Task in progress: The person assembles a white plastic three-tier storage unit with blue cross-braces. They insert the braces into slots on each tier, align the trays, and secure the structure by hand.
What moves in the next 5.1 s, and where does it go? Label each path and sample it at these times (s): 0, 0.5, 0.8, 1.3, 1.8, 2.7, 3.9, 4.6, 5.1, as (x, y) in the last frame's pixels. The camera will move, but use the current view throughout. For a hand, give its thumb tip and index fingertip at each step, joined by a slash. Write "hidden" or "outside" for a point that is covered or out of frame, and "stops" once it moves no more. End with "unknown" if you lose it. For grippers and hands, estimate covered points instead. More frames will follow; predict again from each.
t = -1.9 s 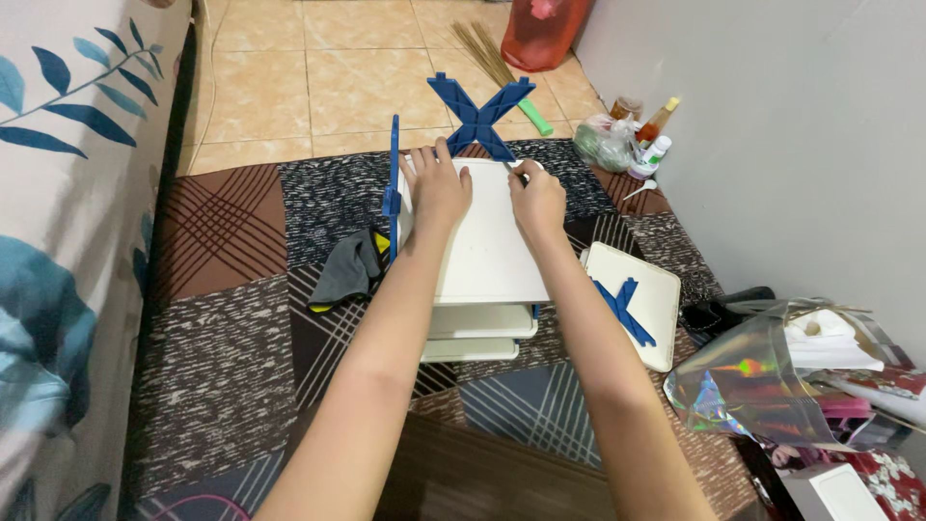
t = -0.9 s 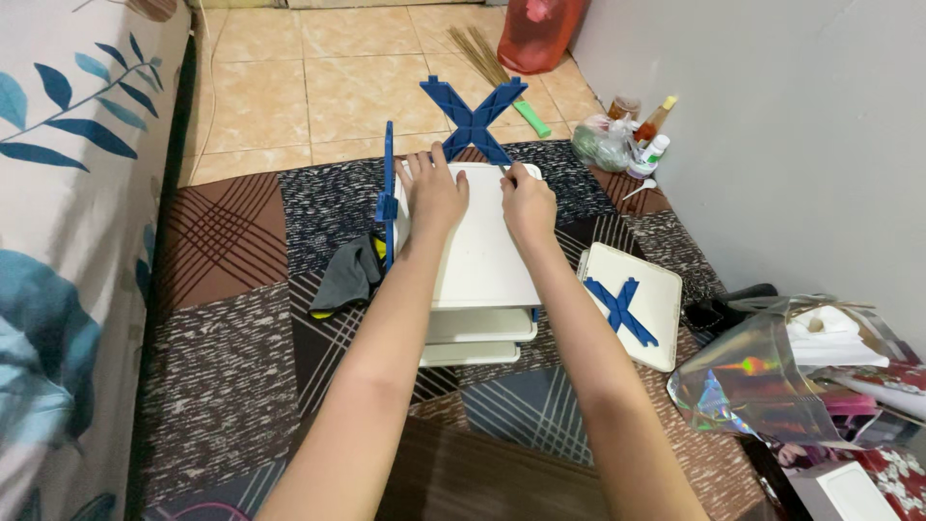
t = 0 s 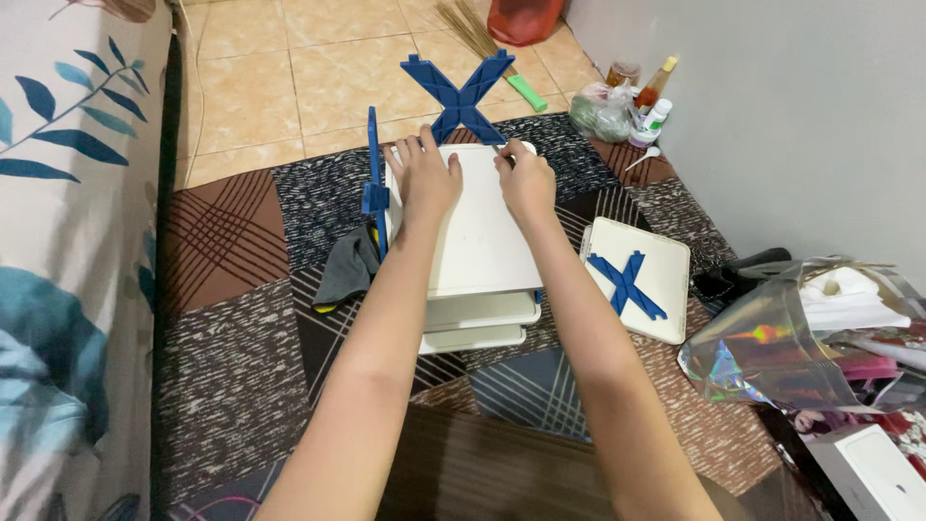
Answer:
right hand: (496, 160)/(503, 157) (496, 165)/(501, 156) (497, 159)/(502, 159) (489, 163)/(491, 154) (492, 162)/(496, 158) (502, 173)/(498, 151) (501, 167)/(500, 152) (498, 171)/(498, 157) (480, 158)/(480, 160)

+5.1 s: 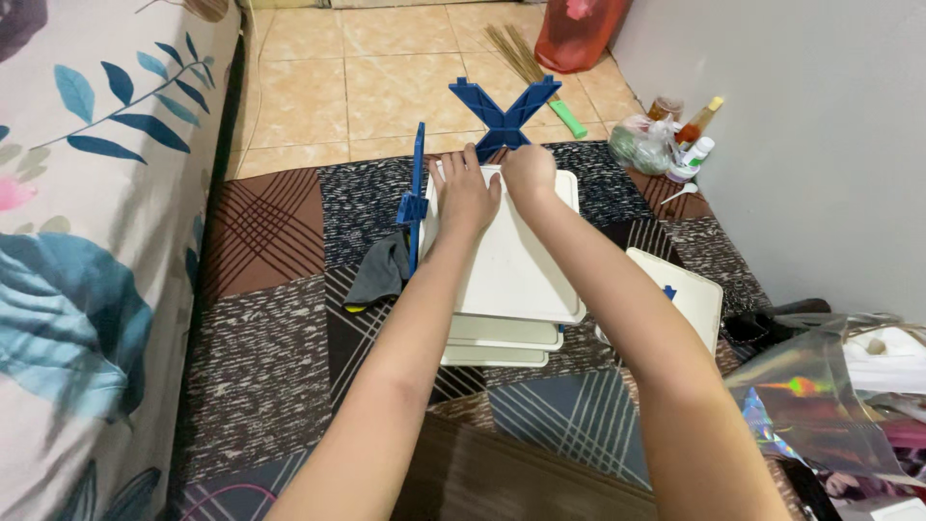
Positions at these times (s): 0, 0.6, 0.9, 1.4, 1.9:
white tiered storage unit with blue cross-braces: (501, 246) (495, 251) (501, 256) (519, 271) (531, 269)
small knife with dark handle: (542, 179) (544, 184) (555, 190) (569, 201) (571, 231)
left hand: (496, 176)/(466, 142) (513, 187)/(512, 145) (513, 162)/(513, 131) (461, 201)/(431, 165) (481, 210)/(475, 169)
right hand: (521, 174)/(521, 176) (543, 197)/(541, 171) (553, 204)/(551, 178) (567, 216)/(575, 200) (570, 240)/(572, 226)

